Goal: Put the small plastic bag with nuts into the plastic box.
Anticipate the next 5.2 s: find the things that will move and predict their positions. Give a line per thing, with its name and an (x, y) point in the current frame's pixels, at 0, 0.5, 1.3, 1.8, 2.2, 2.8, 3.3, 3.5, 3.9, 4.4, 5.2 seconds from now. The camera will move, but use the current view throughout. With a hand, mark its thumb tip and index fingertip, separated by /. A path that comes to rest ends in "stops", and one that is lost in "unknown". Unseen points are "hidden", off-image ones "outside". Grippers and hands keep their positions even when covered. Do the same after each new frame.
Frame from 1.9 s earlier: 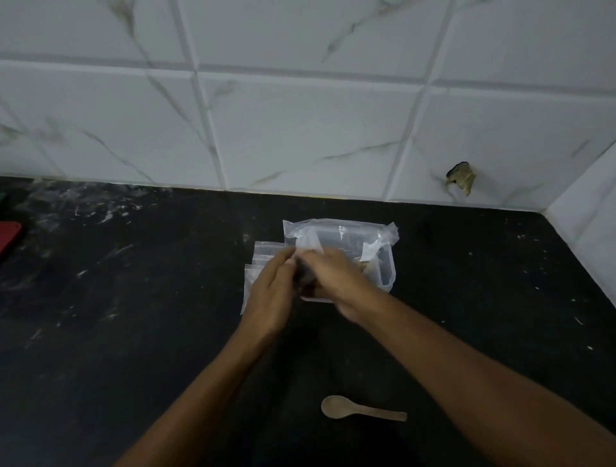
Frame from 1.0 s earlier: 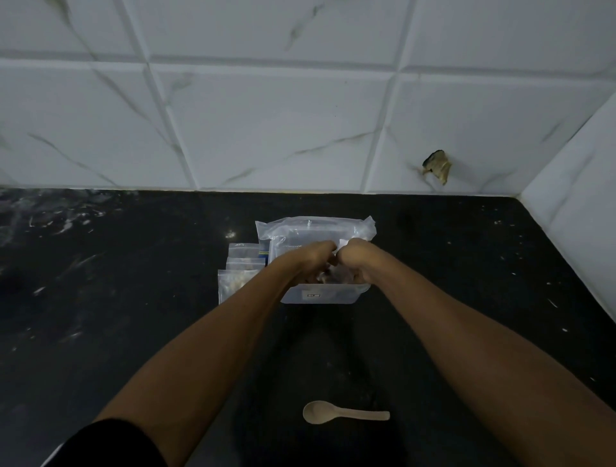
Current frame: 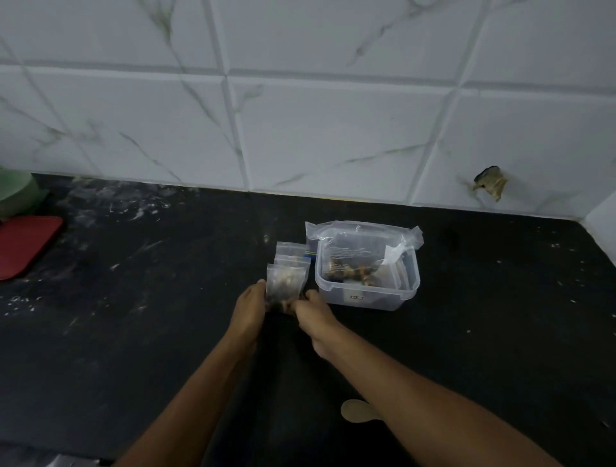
small plastic bag of nuts: (285, 288) (278, 295) (375, 262) (377, 275) (369, 273) (369, 273) (369, 273) (369, 273) hidden hidden hidden
small plastic bag of nuts: (292, 262) (292, 262) (292, 262) (292, 262) (292, 262) (288, 276) (284, 279) (285, 269) (352, 242) (368, 271) (368, 273)
left hand: (263, 284)/(280, 289) (258, 293)/(278, 294) (361, 213)/(366, 247) (382, 229)/(365, 263) (363, 211)/(359, 244) (267, 251)/(285, 274) (269, 266)/(289, 279) (265, 266)/(292, 276) (335, 230)/(361, 241) (370, 224)/(360, 263) (267, 194)/(295, 228)
right hand: (283, 304)/(290, 297) (275, 307)/(283, 289) (368, 255)/(375, 258) (380, 266)/(379, 271) (378, 246)/(383, 240) (286, 284)/(286, 284) (272, 282)/(283, 277) (269, 278)/(266, 279) (354, 222)/(351, 237) (371, 257)/(367, 262) (331, 222)/(322, 217)

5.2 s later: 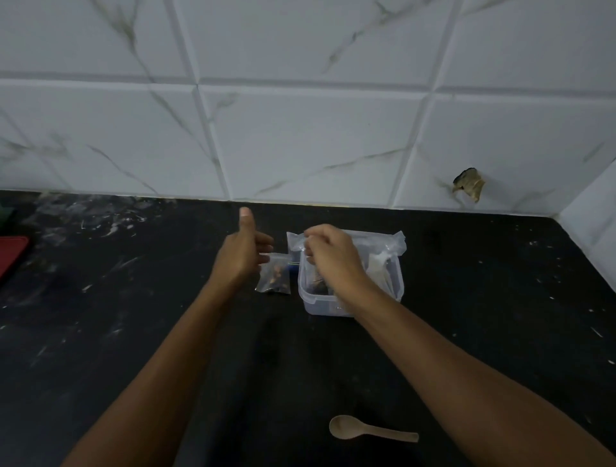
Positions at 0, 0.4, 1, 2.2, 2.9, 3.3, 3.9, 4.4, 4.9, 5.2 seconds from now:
small plastic bag of nuts: (274, 273) (263, 270) (256, 275) (337, 278) (341, 217) stops
clear plastic box: (351, 278) (351, 278) (351, 278) (351, 278) (351, 278) (350, 281) (353, 219) (347, 219) stops
left hand: (243, 208)/(275, 241) (236, 230)/(265, 259) (231, 240)/(268, 263) (343, 227)/(331, 264) (279, 243)/(290, 255) (290, 258)/(315, 269) (298, 187)/(323, 211) (303, 192)/(328, 211) (286, 233)/(302, 254) (279, 312)/(304, 334)
right hand: (311, 234)/(301, 229) (262, 260)/(261, 270) (255, 253)/(248, 266) (340, 251)/(337, 272) (411, 260)/(403, 266) (406, 271)/(382, 273) (404, 196)/(380, 204) (392, 192)/(379, 207) (397, 242)/(392, 249) (398, 334)/(391, 330)

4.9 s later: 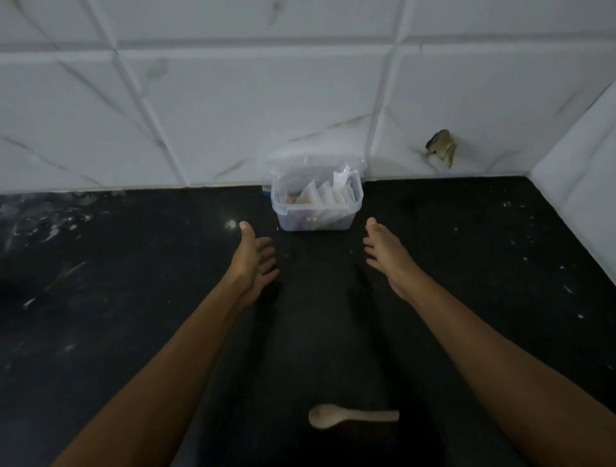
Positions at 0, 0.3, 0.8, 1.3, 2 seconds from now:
wooden spoon: (348, 415) (348, 415) (350, 412) (345, 380) (326, 239)
left hand: (246, 220)/(270, 240) (244, 310)/(277, 327) (274, 373)/(307, 393) (270, 344)/(303, 356) (269, 220)/(291, 240)
right hand: (368, 219)/(365, 226) (373, 319)/(366, 314) (355, 426)/(348, 399) (348, 387)/(342, 374) (329, 243)/(329, 243)

